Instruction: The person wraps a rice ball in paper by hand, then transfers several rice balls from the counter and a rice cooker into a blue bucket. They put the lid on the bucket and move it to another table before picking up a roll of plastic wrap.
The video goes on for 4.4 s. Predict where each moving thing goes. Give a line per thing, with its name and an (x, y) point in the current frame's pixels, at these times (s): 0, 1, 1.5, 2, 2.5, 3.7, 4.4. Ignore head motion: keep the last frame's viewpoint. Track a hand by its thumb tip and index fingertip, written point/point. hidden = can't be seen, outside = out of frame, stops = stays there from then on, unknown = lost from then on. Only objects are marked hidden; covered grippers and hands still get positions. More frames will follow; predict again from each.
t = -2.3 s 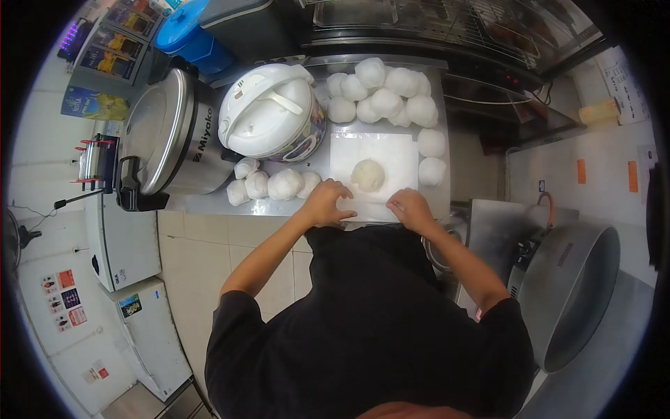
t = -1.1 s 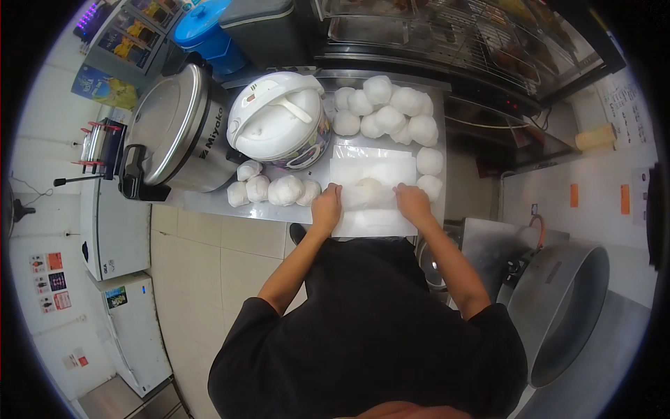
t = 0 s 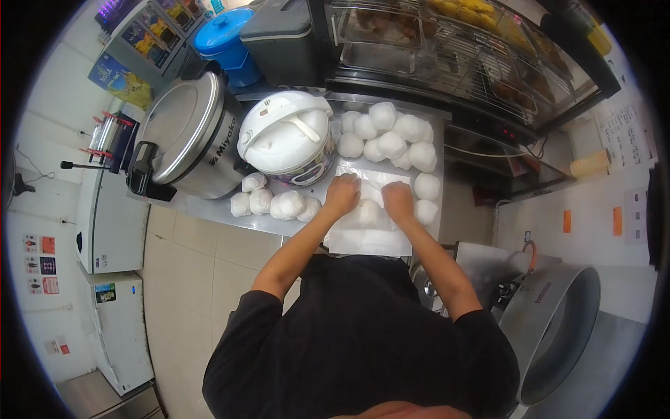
left hand: (357, 194)/(359, 180) (358, 204)/(364, 195) (357, 194)/(362, 185) (351, 191)/(355, 182) (358, 205)/(365, 196) (369, 215)/(369, 203) (351, 223)/(358, 215)
right hand: (385, 195)/(385, 194) (397, 198)/(393, 188) (400, 200)/(388, 187) (388, 198)/(377, 186) (376, 202)/(369, 197) (383, 214)/(379, 207) (388, 220)/(384, 213)

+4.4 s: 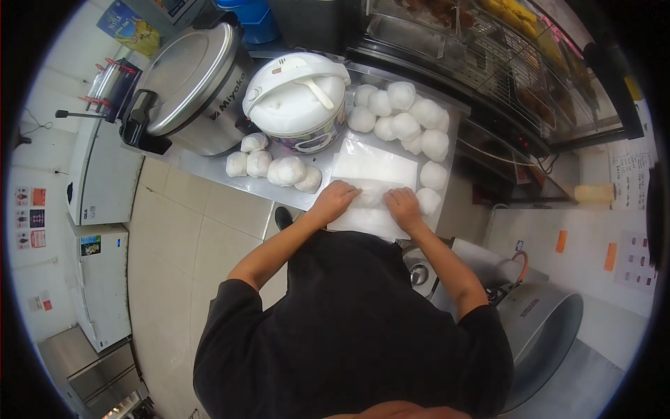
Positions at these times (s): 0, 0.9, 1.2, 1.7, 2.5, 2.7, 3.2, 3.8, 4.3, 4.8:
left hand: (351, 199)/(359, 192) (352, 203)/(352, 198) (351, 212)/(354, 201) (350, 203)/(350, 198) (351, 197)/(347, 188) (354, 189)/(349, 174) (353, 195)/(353, 190) (354, 195)/(352, 192) (358, 187)/(358, 183) (363, 196)/(365, 188)
right hand: (389, 203)/(386, 195) (390, 204)/(386, 196) (391, 212)/(387, 202) (387, 202)/(385, 199) (384, 199)/(384, 193) (381, 194)/(383, 174) (382, 193)/(382, 188) (382, 196)/(383, 193) (393, 170)/(376, 177) (389, 169)/(371, 173)

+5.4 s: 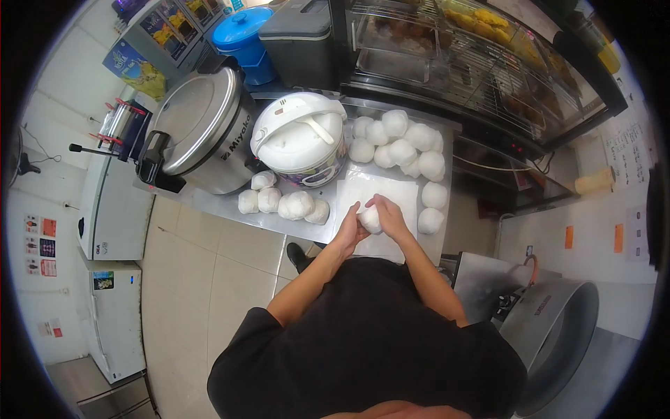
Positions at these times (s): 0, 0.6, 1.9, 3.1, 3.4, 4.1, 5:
rice ball: (370, 218) (369, 218) (434, 187) hidden hidden hidden hidden
white wrapping paper sheet: (370, 218) (369, 218) (434, 187) hidden hidden hidden hidden
white wrapping paper sheet: (377, 243) (377, 243) (368, 224) (370, 214) (370, 213) (344, 209) (344, 209)
blue bucket: (250, 52) (250, 52) (250, 52) (250, 52) (250, 52) (250, 52) (232, 48)
left hand: (358, 203)/(374, 215) (362, 209)/(364, 212) (333, 230)/(333, 229) (361, 240)/(351, 214) (373, 235)/(369, 208) (246, 195)/(257, 183) (141, 147)/(146, 132)
right hand: (377, 197)/(368, 207) (376, 196)/(372, 208) (449, 161)/(431, 173) (403, 168)/(409, 181) (390, 186)/(397, 177) (287, 87)/(288, 75) (241, 50)/(231, 45)

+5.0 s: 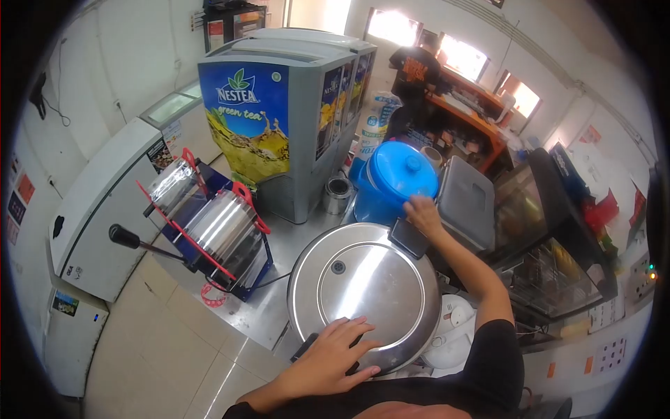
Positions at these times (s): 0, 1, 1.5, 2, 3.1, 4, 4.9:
blue bucket: (392, 197) (404, 187) (474, 279) (540, 411) (494, 391) (484, 389) (484, 389)
round blue bucket lid: (404, 172) (404, 172) (487, 248) (569, 360) (479, 384) (428, 284) outside
left hand: (376, 369)/(378, 345) (377, 356)/(386, 332) unknown
right hand: (410, 214)/(405, 203) (429, 138)/(442, 141) unknown

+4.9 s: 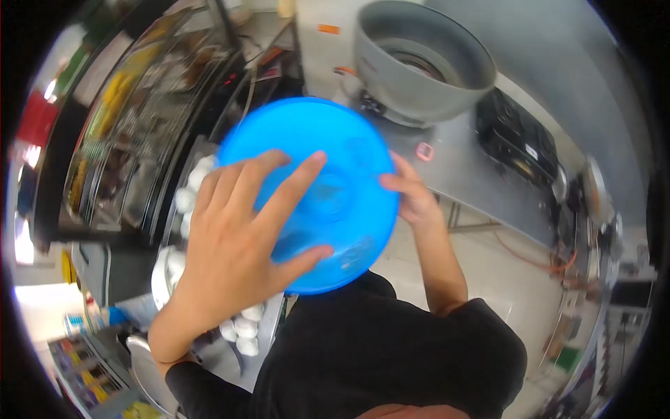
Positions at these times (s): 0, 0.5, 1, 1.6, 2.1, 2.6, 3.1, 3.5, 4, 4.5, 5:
round blue bucket lid: (309, 194) (476, 180) (473, 168) (468, 161) (452, 172) (452, 172) (452, 172) (452, 172) (452, 172) (452, 172) hidden
paper-wrapped rice ball: hidden hidden hidden hidden (195, 260) (159, 383) (152, 392) (148, 397) stops
paper-wrapped rice ball: hidden hidden hidden hidden hidden hidden (200, 255) (155, 362) (142, 374) (140, 364) (134, 364)
left hand: (305, 233)/(310, 171) (245, 219)/(235, 216) (236, 251)/(233, 222) (239, 262)/(245, 224) (197, 285)/(177, 252) (158, 395)/(148, 381) (150, 401)/(140, 384) (137, 396)/(122, 384) (153, 380)/(133, 371) (136, 360)/(122, 356) (143, 374)/(131, 371)
right hand: (380, 179)/(366, 148) (490, 194)/(485, 193) (482, 180)/(481, 192) (476, 173)/(483, 174) (260, 210)/(234, 201) (270, 236)/(255, 246) (190, 264)/(182, 251) (154, 388)/(143, 366) (166, 312)/(166, 307) (257, 232)/(256, 233) (258, 220)/(262, 229)

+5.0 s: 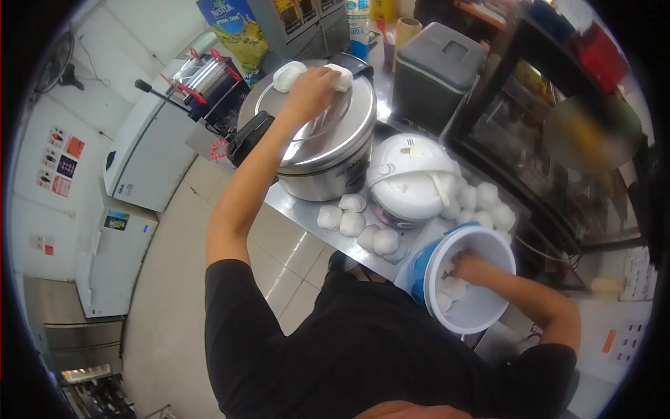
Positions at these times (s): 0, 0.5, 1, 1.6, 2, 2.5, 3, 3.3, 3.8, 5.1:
paper-wrapped rice ball: hidden (373, 142) (295, 95) (294, 101) (294, 101) (296, 101) (285, 85) (281, 90) (267, 96) (257, 95)
paper-wrapped rice ball: hidden hidden hidden hidden (480, 239) (335, 113) (308, 106) (298, 114) (288, 120) (292, 109)
left hand: (332, 90)/(338, 75) (299, 98)/(301, 84) (318, 120)/(315, 106) (426, 261)/(429, 250) (382, 176)/(367, 157) (304, 95)/(262, 84) (297, 70)/(290, 77) (265, 61)/(270, 75) (253, 69)/(261, 74) (260, 58)/(246, 70)
right hand: (461, 275)/(451, 275) (379, 149)/(385, 133) (461, 224)/(464, 233) (431, 275)/(432, 253) (480, 252)/(480, 234) (340, 97)/(328, 101) (317, 86)/(305, 91) (302, 97)/(292, 83) (288, 99)/(278, 88) (292, 126)/(303, 96)

